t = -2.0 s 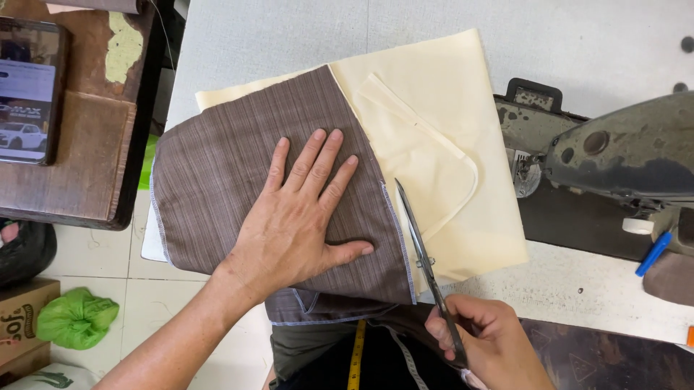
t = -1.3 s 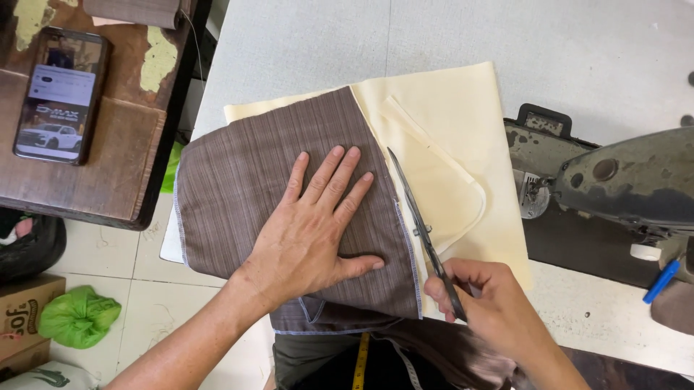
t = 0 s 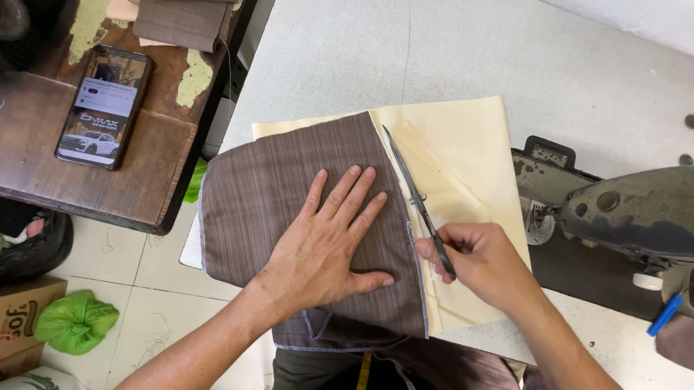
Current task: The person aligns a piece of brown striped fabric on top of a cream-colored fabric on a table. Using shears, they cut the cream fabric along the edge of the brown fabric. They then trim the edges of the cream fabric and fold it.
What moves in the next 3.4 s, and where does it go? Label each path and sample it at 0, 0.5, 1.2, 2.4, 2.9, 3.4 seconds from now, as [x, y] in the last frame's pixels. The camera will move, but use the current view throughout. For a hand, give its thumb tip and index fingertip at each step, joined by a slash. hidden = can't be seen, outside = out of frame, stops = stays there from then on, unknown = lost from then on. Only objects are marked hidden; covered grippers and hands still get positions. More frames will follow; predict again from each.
metal tailor's shears: [418, 199] [408, 180] [621, 317] [656, 307] stops
large cream fabric remnant: [464, 195] [464, 195] [464, 195] outside outside outside
left hand: [395, 283]/[384, 193] [394, 283]/[383, 192] [395, 270]/[396, 182] unknown
right hand: [417, 241]/[437, 269] [405, 218]/[424, 250] [619, 387]/[618, 389] outside outside outside

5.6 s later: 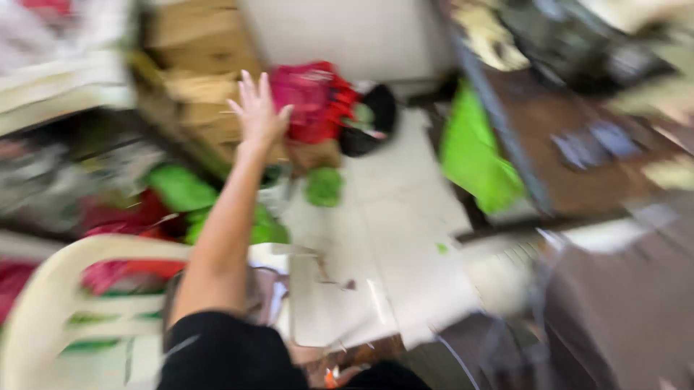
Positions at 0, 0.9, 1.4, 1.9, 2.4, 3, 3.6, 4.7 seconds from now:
brown striped fabric: [629, 303] [629, 303] [629, 303] [629, 303] [629, 303] [629, 303] [543, 283] outside
folded cream fabric panel: outside outside outside outside outside outside outside [690, 331]
left hand: [267, 121]/[230, 94] outside outside outside outside outside outside outside
right hand: [616, 284]/[629, 264] outside outside outside outside outside outside outside

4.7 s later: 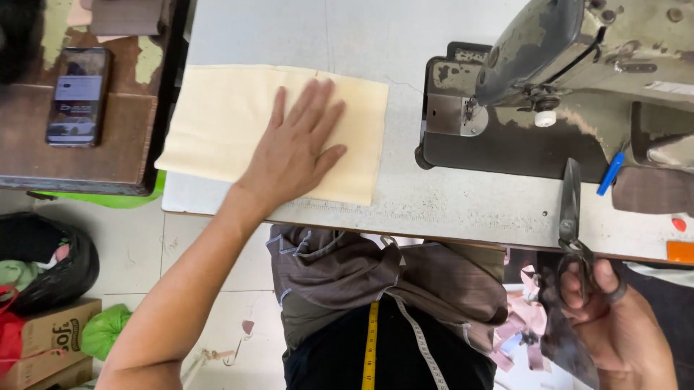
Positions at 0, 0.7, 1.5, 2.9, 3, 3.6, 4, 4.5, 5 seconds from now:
metal tailor's shears: [569, 230] [411, 250] [406, 244] [402, 220] [400, 220] [403, 225] [405, 230] [405, 228] [400, 218]
folded cream fabric panel: [276, 132] [279, 158] [279, 159] [287, 173] [287, 175] [285, 157] [284, 152] stops
left hand: [348, 149]/[346, 101] [375, 187]/[339, 119] [376, 197]/[340, 125] [367, 196]/[333, 130] [366, 194]/[333, 128] [353, 189]/[331, 123] [346, 198]/[340, 125] [340, 203]/[347, 130] [338, 206]/[349, 131]
right hand: [603, 265]/[578, 273] [416, 304]/[413, 303] [408, 301]/[415, 311] [397, 263]/[416, 283] [395, 262]/[418, 280] [402, 272]/[415, 287] [410, 283]/[426, 295] [410, 278]/[431, 291] [402, 264]/[427, 278]

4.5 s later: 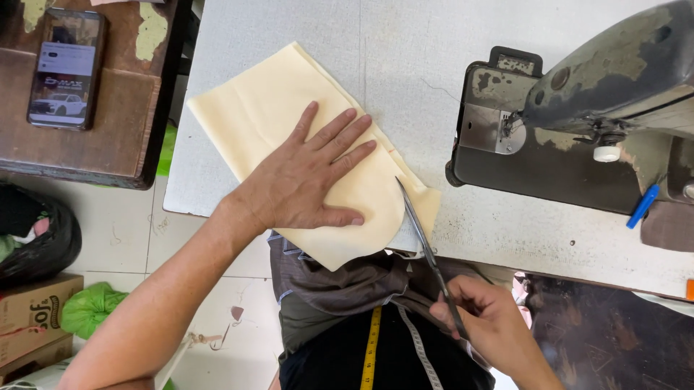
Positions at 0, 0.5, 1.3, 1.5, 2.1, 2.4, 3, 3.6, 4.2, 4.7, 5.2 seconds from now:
metal tailor's shears: [427, 249] [422, 238] [408, 227] [445, 244] [494, 289] [485, 284] [462, 276] [450, 281] [448, 284] [441, 257] [441, 260]
folded cream fabric panel: [309, 157] [305, 155] [295, 165] [298, 167] [341, 158] [341, 158] [346, 164] [339, 159] stops
small triangular cream scrap: [427, 209] [427, 209] [433, 209] [468, 230] [498, 287] stops
left hand: [365, 223]/[377, 142] [361, 225]/[379, 143] [374, 234]/[369, 149] [374, 233]/[376, 149] [379, 179]/[367, 106] [381, 181]/[376, 120] [395, 214]/[387, 147] [393, 210]/[384, 143] stops
right hand: [431, 305]/[453, 320] [423, 290]/[449, 307] [399, 265]/[403, 289] [459, 292]/[443, 298] [506, 345]/[482, 345] [502, 333]/[478, 339] [491, 334]/[469, 337] [478, 334]/[461, 344] [492, 334]/[460, 347] [439, 311]/[448, 320] [441, 311]/[454, 325]

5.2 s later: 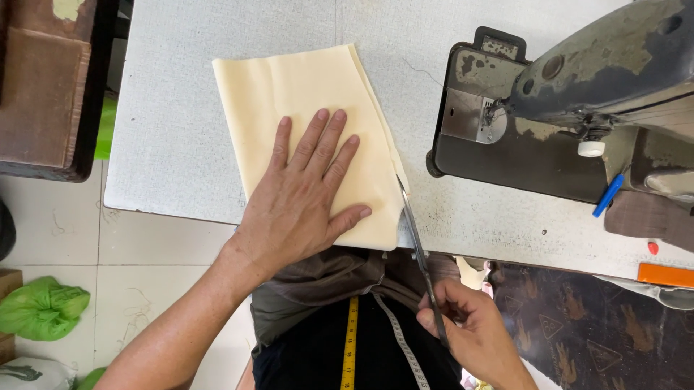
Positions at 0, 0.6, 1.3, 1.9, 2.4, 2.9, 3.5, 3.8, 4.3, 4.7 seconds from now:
metal tailor's shears: [420, 255] [420, 254] [423, 253] [416, 230] [412, 211] [405, 189] [399, 166] [400, 165] [393, 147] [388, 132]
left hand: [372, 210]/[358, 136] [373, 210]/[359, 136] [374, 210]/[360, 133] [373, 184]/[345, 128] [373, 174]/[357, 94] [372, 173]/[353, 90] stops
right hand: [419, 307]/[431, 319] [422, 309]/[429, 319] [431, 309]/[433, 323] [418, 281]/[433, 299] [411, 262]/[438, 282] [407, 238]/[435, 258] [399, 216]/[424, 237] [403, 215]/[430, 235] [393, 196]/[421, 218] [387, 182]/[411, 202]

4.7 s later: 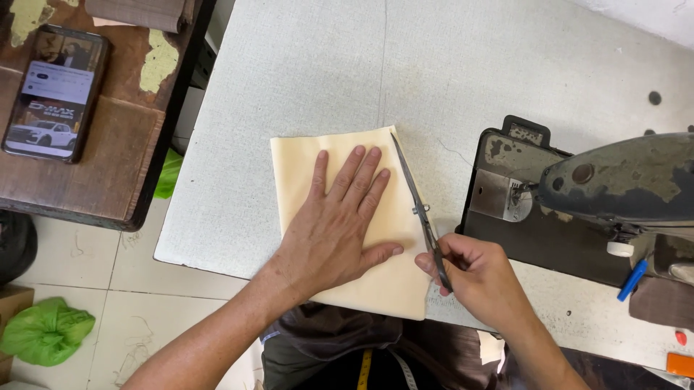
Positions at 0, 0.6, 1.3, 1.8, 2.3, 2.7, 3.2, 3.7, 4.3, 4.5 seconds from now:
metal tailor's shears: [421, 209] [447, 234] [479, 354] [460, 343] [445, 341] [431, 318] [425, 304] [432, 309] [427, 294] [427, 291]
folded cream fabric panel: [349, 223] [349, 223] [351, 208] [354, 214] [355, 218] [347, 219] [337, 207] stops
thin cream fabric strip: hidden [433, 185] [572, 322] stops
left hand: [405, 250]/[390, 169] [406, 249]/[396, 165] [418, 259]/[402, 267] [413, 265]/[403, 267] [414, 268]/[406, 271] [411, 272]/[393, 203] [411, 276]/[395, 200] [402, 263]/[385, 178] [405, 272]/[384, 186] [405, 273]/[383, 186]
right hand: [418, 257]/[440, 279] [443, 274]/[470, 305] outside outside outside [433, 374]/outside [426, 364]/[434, 374] [433, 367]/[436, 384] [428, 350]/[439, 370] [428, 343]/[455, 364]

